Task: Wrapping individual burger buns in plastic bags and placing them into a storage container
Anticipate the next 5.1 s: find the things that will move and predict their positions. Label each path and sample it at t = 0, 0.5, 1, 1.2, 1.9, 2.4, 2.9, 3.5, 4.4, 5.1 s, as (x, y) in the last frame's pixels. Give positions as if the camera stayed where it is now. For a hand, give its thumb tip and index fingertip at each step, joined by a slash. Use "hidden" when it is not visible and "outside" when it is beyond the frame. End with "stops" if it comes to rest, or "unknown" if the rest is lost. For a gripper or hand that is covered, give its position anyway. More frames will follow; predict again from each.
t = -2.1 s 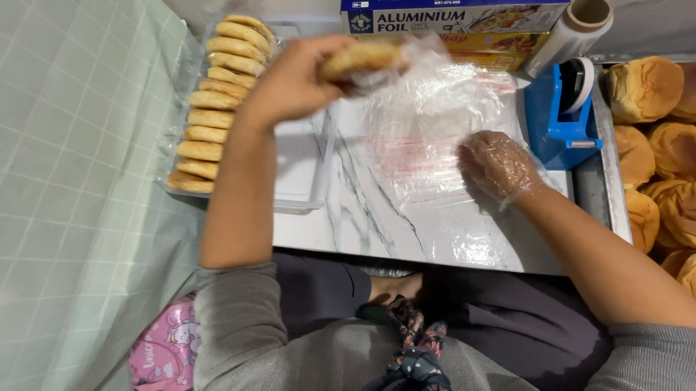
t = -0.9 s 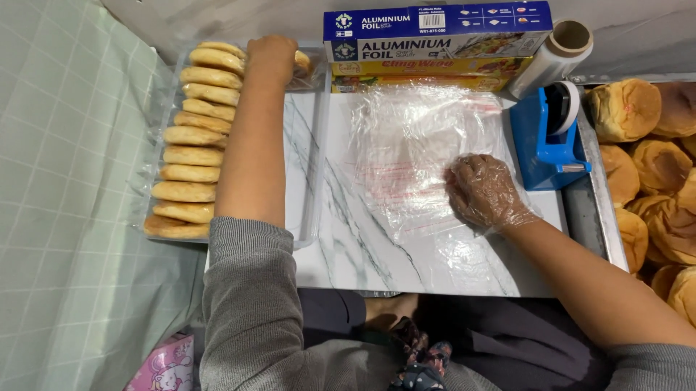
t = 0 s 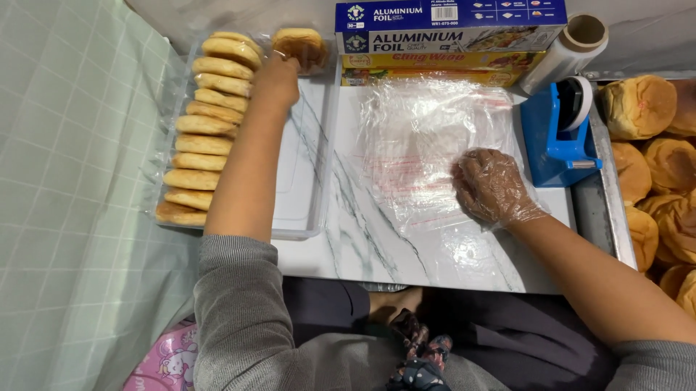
clear plastic bag: hidden hidden hidden hidden (422, 156) (422, 156) (422, 156) (422, 156) (460, 194) (465, 188)
left hand: (284, 84)/(292, 69) (315, 115)/(320, 114) (313, 101)/(309, 52) (321, 119)/(323, 87) (426, 221)/(424, 183) (411, 200)/(411, 172) (412, 198)/(412, 172) (414, 200)/(414, 170) (450, 164)/(444, 168) (450, 159)/(437, 171)
right hand: (460, 184)/(458, 167) (457, 190)/(459, 170) (459, 191)/(460, 168) (459, 188)/(457, 160) (444, 199)/(445, 163) (453, 185)/(457, 172) (461, 181)/(451, 165) (461, 168)/(451, 168) (485, 175)/(476, 156) (487, 158)/(497, 148)

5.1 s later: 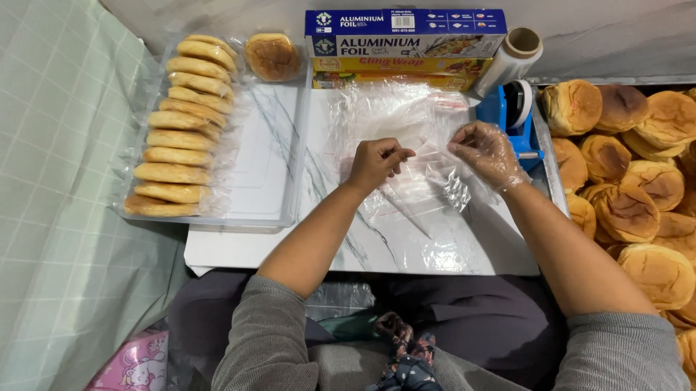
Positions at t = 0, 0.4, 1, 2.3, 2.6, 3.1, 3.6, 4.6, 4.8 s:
clear plastic bag: (428, 177) (416, 178) (441, 144) (420, 163) (420, 166) (420, 164) (409, 174) (409, 164) (415, 172)
left hand: (414, 151)/(403, 163) (416, 153)/(404, 162) (409, 142)/(398, 127) (408, 160)/(416, 137) (401, 147)/(419, 134) (402, 158)/(415, 137) (406, 150)/(423, 138) (392, 151)/(395, 106) (394, 142)/(410, 114)
right hand: (447, 151)/(455, 141) (432, 178)/(430, 163) (464, 139)/(472, 136) (445, 165)/(442, 146) (450, 163)/(438, 142) (451, 153)/(439, 146) (448, 154)/(420, 149) (422, 183)/(410, 140) (408, 206)/(396, 166)

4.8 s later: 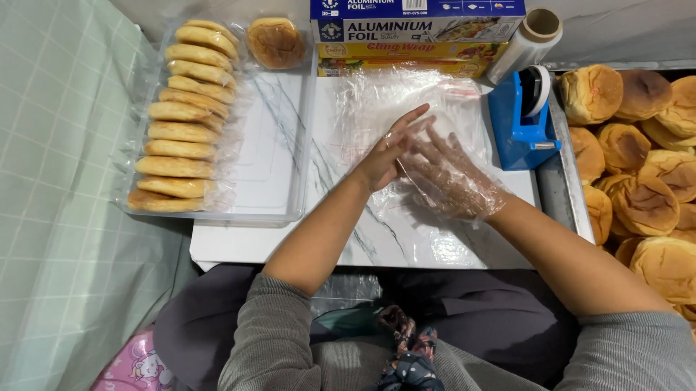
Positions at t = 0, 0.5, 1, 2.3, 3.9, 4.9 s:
golden burger bun: hidden hidden hidden outside outside (454, 116)
clear plastic bag: (426, 163) (431, 161) (443, 164) (438, 160) (428, 153) (425, 148)
left hand: (405, 131)/(422, 102) (407, 129)/(410, 102) (422, 140)/(420, 100) (409, 122)/(422, 127) (402, 118)/(416, 118) (409, 124)/(407, 112)
right hand: (418, 198)/(406, 156) (430, 174)/(416, 137) (430, 172)/(421, 138) (480, 181)/(470, 168) outside (458, 114)/(457, 103)

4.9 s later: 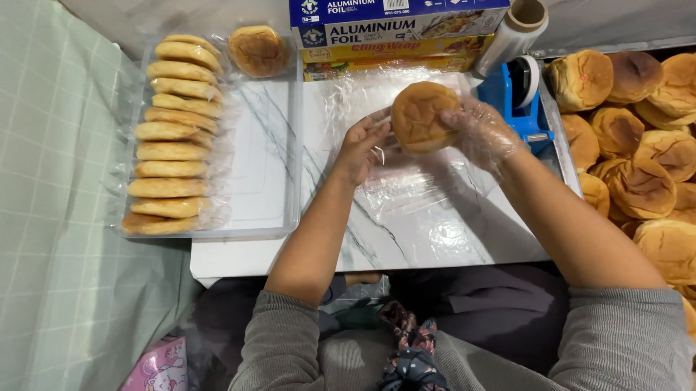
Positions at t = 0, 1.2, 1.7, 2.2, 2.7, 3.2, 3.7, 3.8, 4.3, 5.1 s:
golden burger bun: (425, 117) (381, 117) (382, 116) (423, 137) (402, 152) (402, 148) (402, 119) stops
clear plastic bag: (408, 147) (424, 112) (415, 99) (429, 116) (410, 146) (408, 144) (405, 121) stops
left hand: (389, 125)/(387, 111) (382, 128)/(374, 115) (384, 128)/(376, 115) (369, 119)/(396, 106) (386, 116)/(398, 116) (378, 113)/(387, 119) (381, 116)/(384, 122) (382, 119)/(383, 125) (377, 130)/(379, 138) (378, 127)/(384, 137)
right hand: (434, 113)/(433, 101) (481, 94)/(462, 109) (428, 129)/(428, 109) (440, 125)/(443, 108) (435, 126)/(436, 120) (455, 111)/(448, 113) (445, 115)/(445, 117) (445, 116)/(445, 119) (451, 135)/(452, 142) (417, 146)/(408, 127)

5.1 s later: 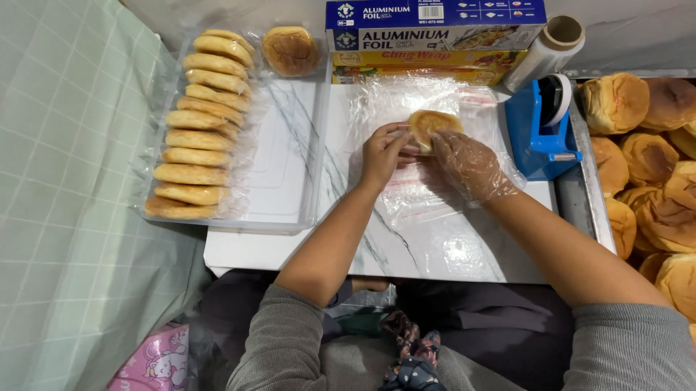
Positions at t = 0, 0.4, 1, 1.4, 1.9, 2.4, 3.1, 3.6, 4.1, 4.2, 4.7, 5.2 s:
golden burger bun: (434, 129) (467, 108) (430, 148) (438, 147) (295, 34) (298, 33) (298, 40) stops
clear plastic bag: (434, 130) (469, 104) (437, 148) (445, 145) (305, 35) (304, 35) (299, 42) stops
left hand: (406, 134)/(411, 144) (425, 143)/(408, 111) (437, 161)/(431, 144) (441, 172)/(436, 147) (281, 69)/(284, 35) (285, 74)/(296, 52) (275, 57)/(310, 17) (342, 133)/(360, 117) (382, 247)/(385, 233) (383, 248)/(385, 234) (386, 247)/(395, 227) (383, 246)/(394, 227)
right hand: (444, 155)/(436, 136) (470, 126)/(479, 117) (457, 132)/(461, 134) (468, 135)/(478, 127) (443, 154)/(450, 126) (440, 151)/(448, 124) (440, 155)/(449, 128) (431, 160)/(437, 134) (431, 164)/(437, 138) (433, 165)/(438, 137) (434, 164)/(437, 141) (428, 163)/(433, 138)

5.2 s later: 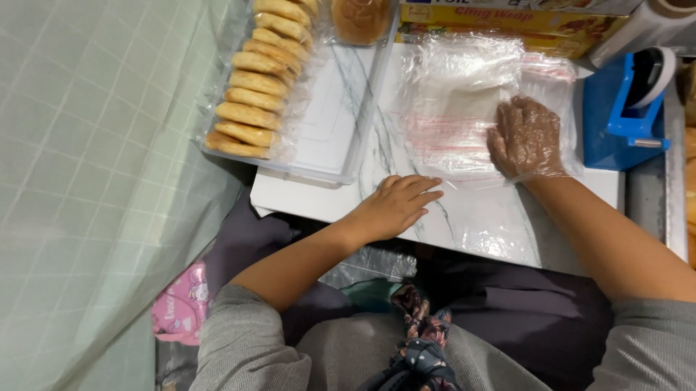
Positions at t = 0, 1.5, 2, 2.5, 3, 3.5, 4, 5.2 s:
clear plastic bag: (462, 96) (462, 96) (462, 96) (485, 102) (499, 114) (499, 118) (509, 126) (518, 130)
left hand: (425, 210)/(440, 193) (504, 139)/(512, 104) (493, 124)/(505, 106) (500, 107)/(500, 107) (512, 134)/(518, 113) (510, 141)/(507, 122) (501, 114)/(501, 117) (508, 115)/(515, 113)
right hand: (489, 131)/(500, 105) (539, 138)/(535, 113) (512, 147)/(515, 126) (516, 142)/(523, 121) (542, 126)/(542, 122) (527, 139)/(530, 134) (537, 134)/(546, 115) (686, 118)/(693, 94)

